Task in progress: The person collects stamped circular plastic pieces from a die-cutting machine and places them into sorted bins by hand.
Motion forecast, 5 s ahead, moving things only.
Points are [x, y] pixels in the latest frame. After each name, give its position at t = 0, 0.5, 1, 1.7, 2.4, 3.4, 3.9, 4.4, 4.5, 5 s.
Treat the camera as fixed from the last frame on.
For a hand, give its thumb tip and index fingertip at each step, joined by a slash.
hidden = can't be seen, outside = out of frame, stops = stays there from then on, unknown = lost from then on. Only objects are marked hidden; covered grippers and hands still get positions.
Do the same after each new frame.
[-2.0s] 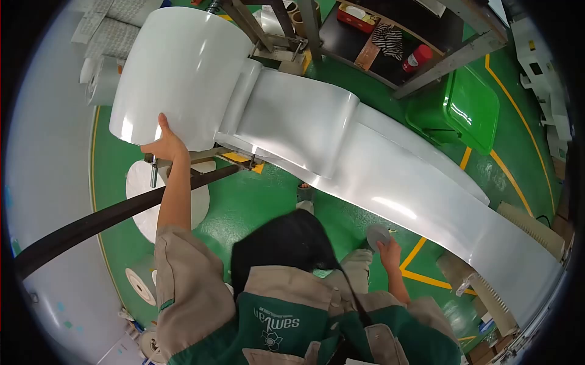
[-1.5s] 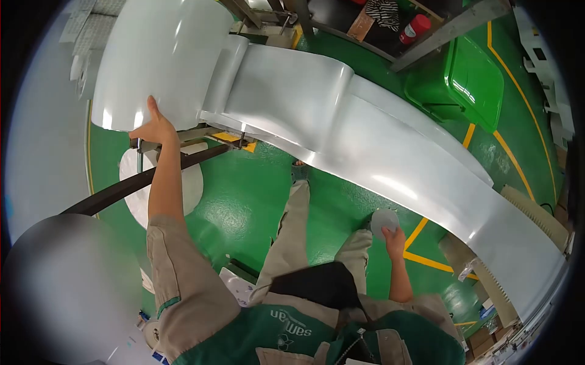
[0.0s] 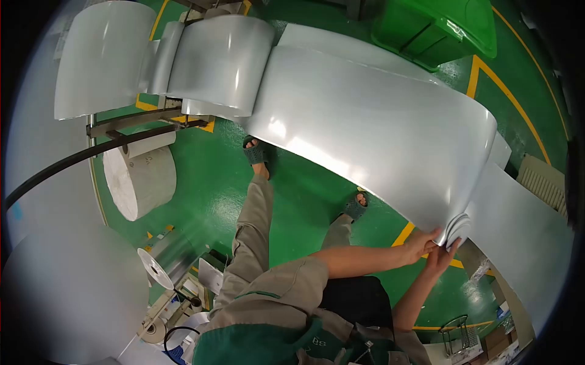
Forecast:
long silver film strip: [379, 132] [363, 127] [363, 127] [363, 127] [363, 127] hidden hidden hidden hidden hidden
stack of round plastic discs: [456, 230] [432, 195] [364, 273] outside outside outside [495, 348] [509, 323] [510, 319] [515, 322]
left hand: [437, 226]/[439, 230] [314, 206]/[307, 198] [214, 230]/[213, 220] outside outside [503, 352]/[502, 350] [513, 332]/[513, 330] [516, 318]/[516, 317] [518, 312]/[518, 309] [517, 313]/[518, 312]
right hand: [459, 239]/[451, 227] [435, 203]/[433, 196] [367, 282]/[371, 269] outside outside outside [495, 349]/[493, 348] [507, 324]/[507, 324] [508, 320]/[508, 320] [515, 323]/[515, 321]

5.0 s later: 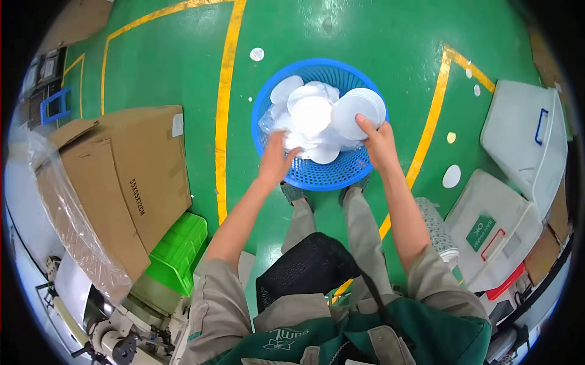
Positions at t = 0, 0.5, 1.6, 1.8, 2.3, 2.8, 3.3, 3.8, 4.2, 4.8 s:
stack of round plastic discs: [358, 113] [304, 116] hidden hidden hidden hidden hidden hidden hidden hidden
clear plastic bag: [306, 132] [302, 152] [319, 200] hidden hidden hidden hidden hidden hidden hidden
die-cut silver sheet with round holes: [66, 238] [66, 238] [66, 238] [74, 232] [102, 254] [105, 276] [102, 263] stops
stack of round plastic discs: hidden hidden hidden hidden hidden [56, 298] [44, 242] [52, 285] [46, 252] [48, 249]
left hand: [293, 146]/[288, 132] [296, 181]/[307, 174] [97, 328]/[101, 313] [72, 323]/[75, 309] [75, 306]/[80, 305] [62, 301]/[64, 297] [60, 297]/[64, 294] [59, 291]/[63, 287] [61, 298]/[65, 296] [65, 301]/[68, 298]
right hand: [360, 118]/[354, 114] [306, 121]/[305, 112] [253, 290]/[267, 279] [92, 311]/[92, 303] [48, 292]/[50, 288] [53, 290]/[52, 292] [41, 244]/[45, 237] [47, 281]/[49, 278] [43, 252]/[46, 248] [45, 251]/[49, 246]

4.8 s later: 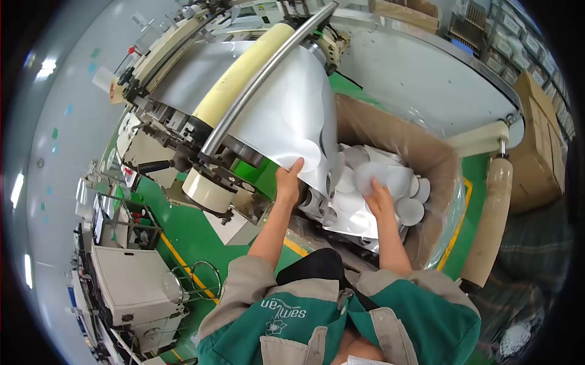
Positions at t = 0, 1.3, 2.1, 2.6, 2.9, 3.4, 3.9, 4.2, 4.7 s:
die-cut silver sheet with round holes: [292, 123] [308, 116] [301, 104] [293, 111] [301, 106] [282, 98] [277, 106] [277, 125] [273, 104]
stack of round plastic discs: [371, 178] [355, 158] [313, 138] [340, 148] [279, 130] [299, 124] [283, 136] [351, 151] [292, 129]
left hand: [300, 160]/[300, 158] [269, 143]/[269, 138] [268, 143]/[267, 137] [256, 138]/[259, 133] [257, 141]/[263, 135] [250, 134]/[253, 129] [261, 143]/[266, 142] [260, 142]/[262, 139] [256, 139]/[264, 135]
right hand: [374, 179]/[371, 173] [358, 165]/[354, 159] [318, 146]/[316, 139] [340, 151]/[335, 145] [286, 135]/[285, 130] [302, 130]/[300, 121] [288, 138]/[287, 130] [345, 150]/[343, 144] [300, 130]/[296, 125]

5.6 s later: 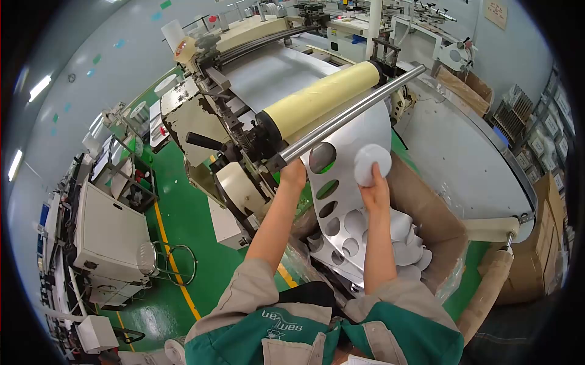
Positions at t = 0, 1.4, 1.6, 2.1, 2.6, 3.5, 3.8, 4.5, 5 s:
die-cut silver sheet with round holes: [346, 160] [335, 194] [330, 170] [351, 192] [324, 146] [327, 197] [327, 156] [332, 154] [342, 159]
stack of round plastic discs: [372, 163] [338, 160] [384, 172] [340, 164] [342, 174] [356, 172] [372, 166] [394, 192] [385, 184]
left hand: [295, 141]/[299, 135] [323, 166]/[328, 164] [308, 152]/[313, 157] [330, 176]/[333, 172] [323, 168]/[330, 170] [313, 165]/[318, 165] [315, 149]/[318, 154] [324, 154]/[327, 160] [311, 160]/[316, 158]
right hand: [376, 166]/[371, 160] [338, 159]/[343, 146] [385, 173]/[386, 169] [340, 164]/[344, 155] [342, 175]/[344, 165] [357, 180]/[362, 169] [373, 171]/[376, 163] [394, 195]/[390, 188] [386, 184]/[382, 178]

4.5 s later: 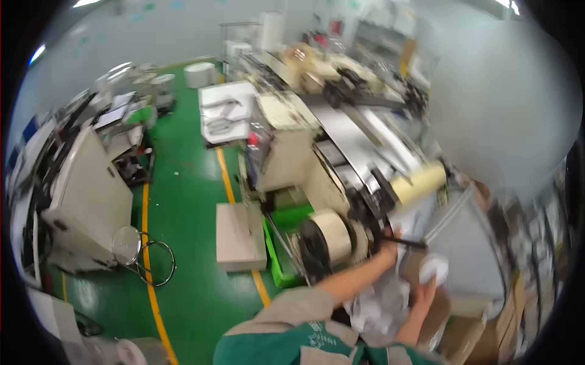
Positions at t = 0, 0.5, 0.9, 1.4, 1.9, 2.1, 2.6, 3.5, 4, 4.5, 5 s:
die-cut silver sheet with round holes: [404, 233] [418, 241] [407, 256] [415, 245] [426, 233] [420, 245] [426, 244] [434, 228] [422, 236] [429, 226] [420, 234]
stack of round plastic discs: [433, 270] [430, 263] [423, 244] [431, 249] [416, 247] [430, 254] [411, 241] [415, 244] [434, 255] [420, 247] [434, 239]
left hand: [400, 231]/[396, 235] [404, 238]/[400, 235] [399, 239]/[398, 236] [400, 226]/[399, 223] [401, 244]/[400, 243] [401, 226]/[403, 224] [398, 250]/[397, 247] [405, 248]/[405, 242] [398, 224]/[400, 220] [404, 244]/[403, 240] [411, 240]/[412, 236]
right hand: [434, 273]/[429, 266] [432, 264]/[427, 258] [428, 246]/[424, 239] [436, 252]/[431, 245] [422, 248]/[417, 242] [433, 255]/[428, 247] [415, 242]/[411, 234] [422, 244]/[416, 236] [439, 260]/[434, 252] [427, 250]/[421, 243] [439, 241]/[433, 235]

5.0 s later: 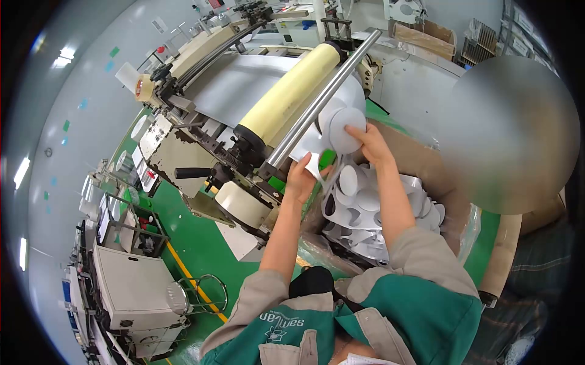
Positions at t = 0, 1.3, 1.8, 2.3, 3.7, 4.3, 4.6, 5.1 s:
die-cut silver sheet with round holes: [320, 137] [303, 133] [333, 152] [342, 123] [339, 117] [328, 168] [327, 136] [318, 149]
stack of round plastic discs: [346, 130] [340, 142] [383, 173] [335, 149] [337, 148] [320, 142] [348, 145] [334, 129]
left hand: [307, 153]/[314, 145] [321, 167]/[323, 164] [325, 167]/[327, 162] [313, 164]/[316, 155] [304, 158]/[310, 154] [294, 148]/[300, 140] [305, 159]/[309, 155] [301, 144]/[303, 140]
right hand: [350, 128]/[345, 125] [342, 145]/[343, 137] [386, 173]/[381, 169] [340, 145]/[336, 140] [348, 146]/[343, 140] [320, 140]/[319, 134] [355, 144]/[349, 140] [324, 127]/[323, 121]

